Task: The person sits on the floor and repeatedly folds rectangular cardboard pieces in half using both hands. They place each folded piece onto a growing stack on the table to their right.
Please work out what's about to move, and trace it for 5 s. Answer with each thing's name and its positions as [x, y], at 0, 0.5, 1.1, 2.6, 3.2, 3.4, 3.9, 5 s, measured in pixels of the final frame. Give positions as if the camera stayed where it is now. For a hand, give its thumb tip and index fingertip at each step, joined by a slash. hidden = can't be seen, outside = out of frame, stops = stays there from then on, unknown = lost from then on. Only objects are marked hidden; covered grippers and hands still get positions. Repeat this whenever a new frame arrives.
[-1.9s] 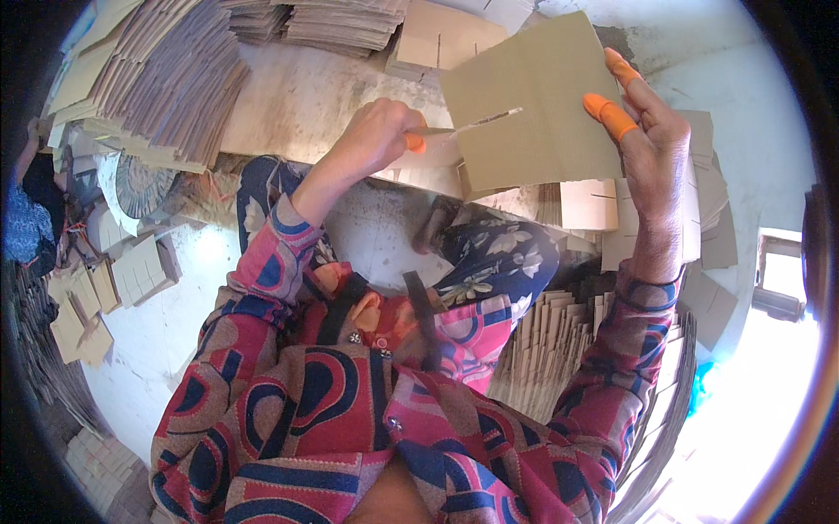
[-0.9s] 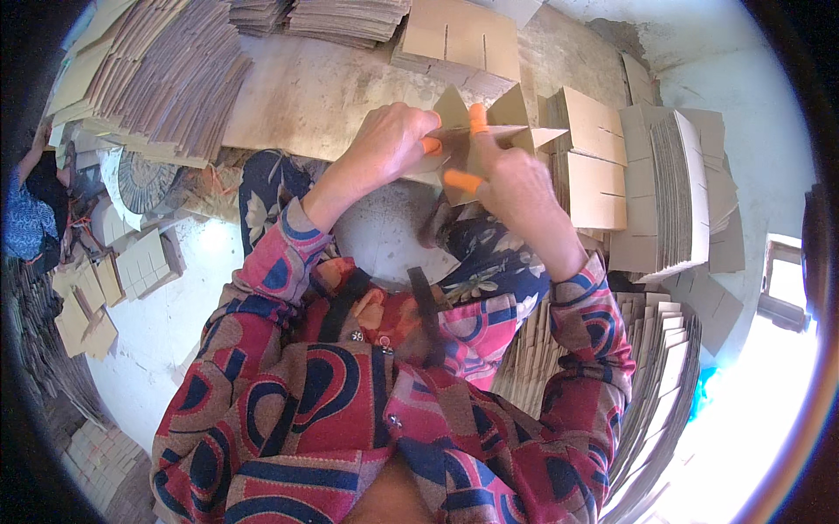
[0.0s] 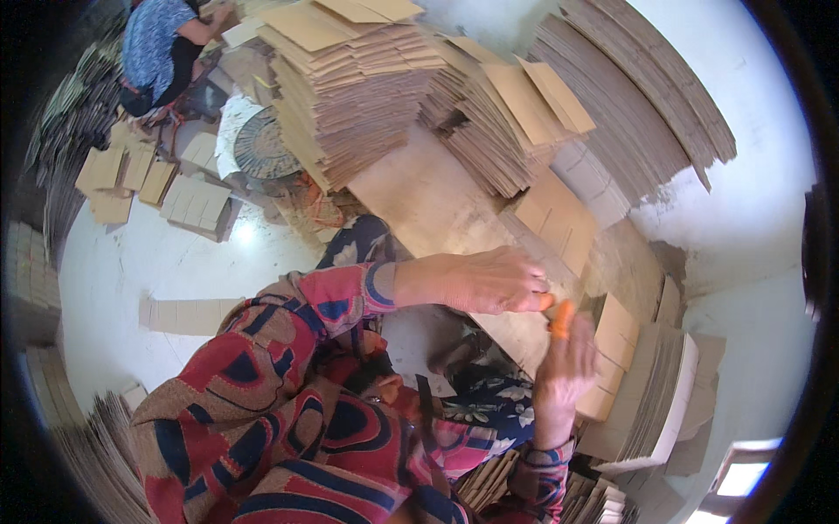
interlocked cardboard divider: [557, 312] outside [387, 9] hidden hidden hidden hidden hidden
single-slot cardboard sheet: [600, 386] [600, 386] [600, 386] [556, 326] [567, 329] [558, 331] [531, 330] [545, 344]
two-slot cardboard sheet: [557, 220] [557, 220] [557, 220] [557, 220] [564, 220] [572, 219] [560, 208] [586, 205]
left hand: [517, 307]/[541, 300] [386, 8]/outside [413, 39]/[393, 20] [537, 255]/[544, 232] [554, 239]/[551, 235] [569, 238]/[568, 232] [582, 257]/[577, 253] [592, 212]/[587, 209]
right hand: [560, 335]/[570, 308] [583, 377]/[616, 389] [561, 380]/[574, 395] [551, 370]/[573, 356] [555, 369]/[579, 359] [552, 365]/[578, 356] [545, 366]/[568, 349] [549, 376]/[580, 367]

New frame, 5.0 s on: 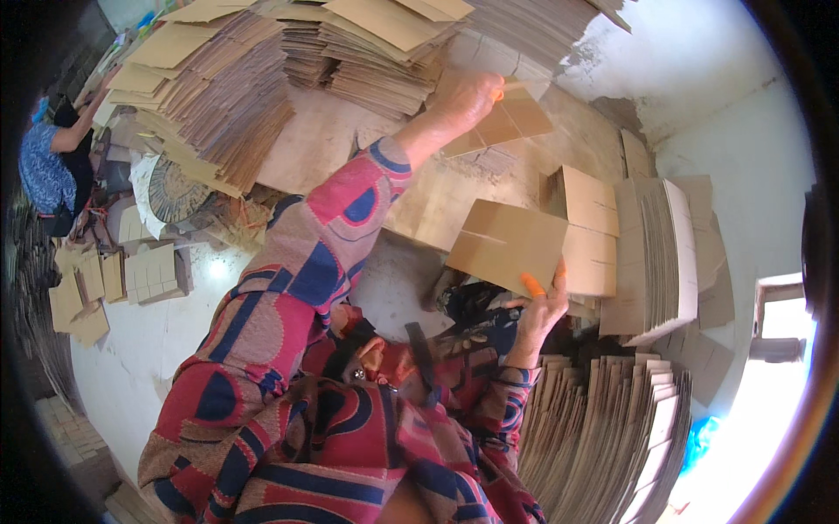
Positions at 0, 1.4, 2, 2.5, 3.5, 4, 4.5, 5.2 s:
single-slot cardboard sheet: [509, 246] [551, 193] [514, 196] [484, 214] [487, 217] [488, 214] [481, 255] [494, 223]
two-slot cardboard sheet: [492, 89] [452, 212] [466, 208] [473, 218] [466, 222] [459, 222] [444, 219] [453, 230]
single-slot cardboard sheet: [591, 261] [591, 261] [591, 261] [591, 261] [592, 252] [618, 197] [528, 183] [468, 208]
left hand: [499, 92]/[493, 93] [438, 207]/[436, 202] [454, 211]/[454, 202] [465, 211]/[459, 200] [427, 223]/[410, 204] [426, 217]/[423, 195] [435, 213]/[432, 205] [441, 216]/[442, 208]
right hand: [532, 275]/[561, 253] [592, 230]/[619, 178] [544, 216]/[563, 166] [504, 240]/[510, 192] [591, 273]/[594, 276] [651, 237]/[687, 206] [583, 201]/[604, 150] [498, 228]/[508, 177]

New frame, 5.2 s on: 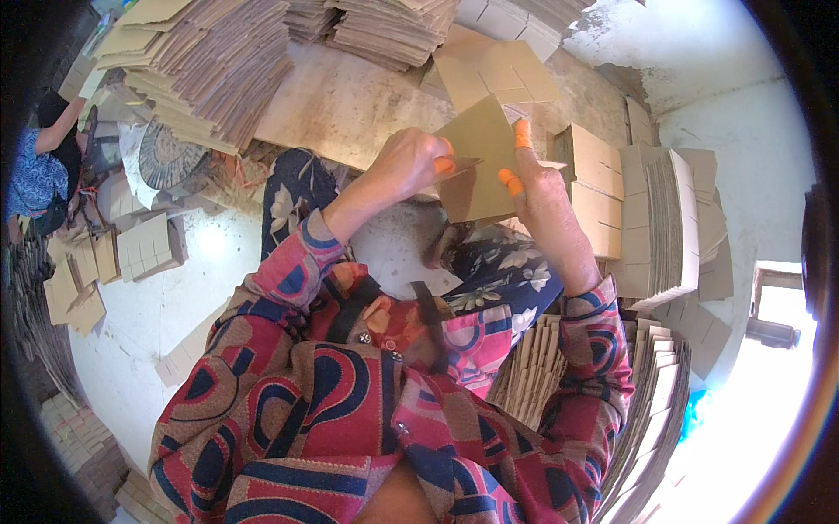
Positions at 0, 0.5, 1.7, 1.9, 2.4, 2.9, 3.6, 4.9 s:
single-slot cardboard sheet: [506, 173] [515, 150] hidden hidden hidden hidden hidden hidden
two-slot cardboard sheet: [461, 181] [492, 173] [499, 169] [515, 76] outside hidden hidden hidden
single-slot cardboard sheet: [480, 157] [471, 175] hidden hidden hidden hidden hidden hidden
two-slot cardboard sheet: [496, 73] [496, 73] [496, 73] [496, 73] [496, 73] [496, 73] [496, 73] [511, 90]
left hand: [450, 166]/[451, 158] [451, 170]/[451, 159] [451, 168]/[465, 156] [421, 136]/[445, 107] [169, 27]/[168, 9] [383, 107]/[387, 61] [496, 243]/[493, 245] [475, 91]/[473, 85]
right hand: [510, 178]/[521, 127] [474, 189]/[513, 144] [526, 204]/[526, 170] [565, 201]/[593, 186] [502, 224]/[509, 206] [585, 223]/[557, 164] [524, 264]/[453, 189] [564, 230]/[570, 229]

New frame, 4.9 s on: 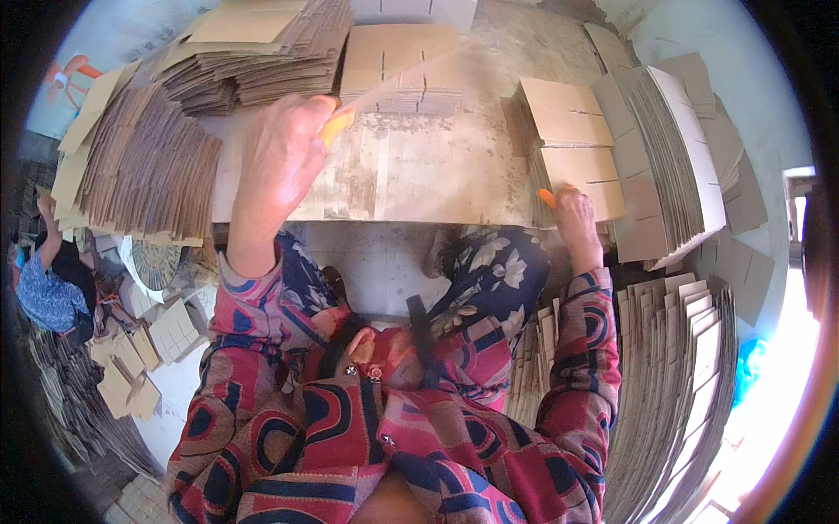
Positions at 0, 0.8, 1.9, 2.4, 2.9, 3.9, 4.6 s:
two-slot cardboard sheet: [387, 89] [370, 171] [366, 165] [382, 178] [402, 178] [380, 185] [353, 194]
single-slot cardboard sheet: [583, 181] [457, 102] [389, 140] [403, 176] [426, 168] [422, 171] [410, 219]
single-slot cardboard sheet: hidden [547, 208] [547, 208] [547, 208] [547, 208] [604, 149] [294, 180]
left hand: [338, 117]/[335, 111] [350, 171]/[337, 166] [354, 168]/[347, 160] [370, 171]/[361, 169] [388, 181]/[371, 160] [340, 191]/[323, 168] [336, 182]/[332, 173]
right hand: [552, 201]/[559, 198] [535, 79]/[539, 21] [421, 113]/[407, 55] [425, 181]/[409, 114] [456, 186]/[467, 121] [630, 175]/[642, 147] [489, 99]/[489, 50]

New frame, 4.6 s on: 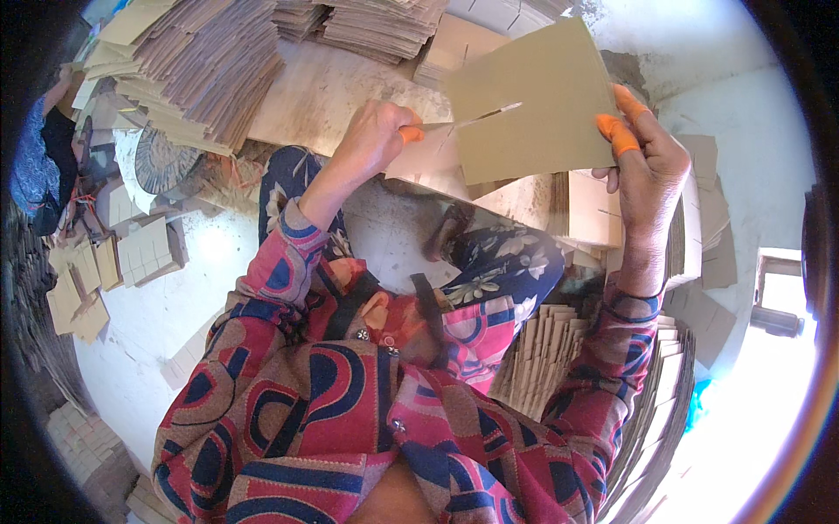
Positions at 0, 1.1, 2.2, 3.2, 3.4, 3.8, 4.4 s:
two-slot cardboard sheet: [433, 151] [450, 157] [455, 163] hidden outside hidden hidden
single-slot cardboard sheet: [485, 187] [507, 126] [484, 146] hidden hidden hidden hidden
single-slot cardboard sheet: [531, 105] [464, 147] [487, 191] hidden hidden hidden hidden
left hand: [421, 135]/[417, 126] [431, 138]/[432, 131] [414, 142]/[440, 117] outside [149, 35]/[159, 2] [124, 38]/[131, 13] [401, 100]/[403, 80]
right hand: [604, 122]/[612, 92] [490, 170]/[492, 135] [481, 172]/[492, 148] [566, 188]/[585, 161] [564, 211]/[574, 192] [582, 226]/[594, 219] [563, 221]/[570, 227]

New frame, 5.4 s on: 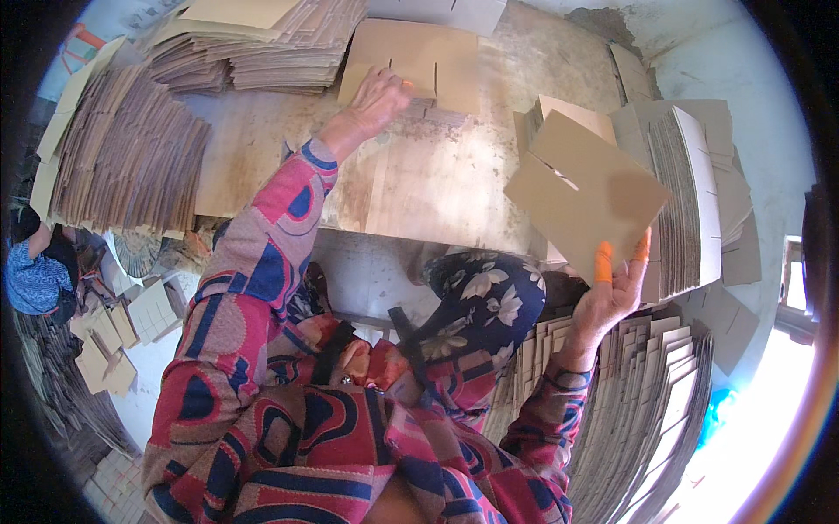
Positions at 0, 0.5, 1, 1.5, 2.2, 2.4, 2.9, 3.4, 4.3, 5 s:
two-slot cardboard sheet: [413, 63] [432, 29] [416, 171] [410, 172] [416, 175] [422, 178] [413, 184] [430, 192] [427, 202] [422, 205]
single-slot cardboard sheet: [585, 191] [598, 213] [630, 273] [496, 231] [430, 206] [431, 201] [435, 191] [435, 217] [466, 214] [457, 220]
single-slot cardboard sheet: hidden hidden [559, 286] [559, 286] [559, 286] [559, 286] [559, 286] [559, 286] [559, 286] [608, 267]
left hand: [393, 98]/[397, 93] [397, 48]/[397, 45] [396, 168]/[392, 157] [383, 163]/[392, 161] [392, 167]/[389, 162] [397, 171]/[392, 166] [406, 169]/[404, 161] [417, 174]/[409, 166] [384, 198]/[363, 188] [380, 203]/[360, 186]
right hand: [608, 247]/[649, 227] [617, 260]/[665, 237] [655, 270]/[716, 234] [596, 204]/[640, 135] [507, 174]/[521, 109] [499, 166]/[508, 103] [491, 164]/[491, 102] [474, 202]/[466, 137] [550, 234]/[557, 237] [599, 233]/[600, 234]

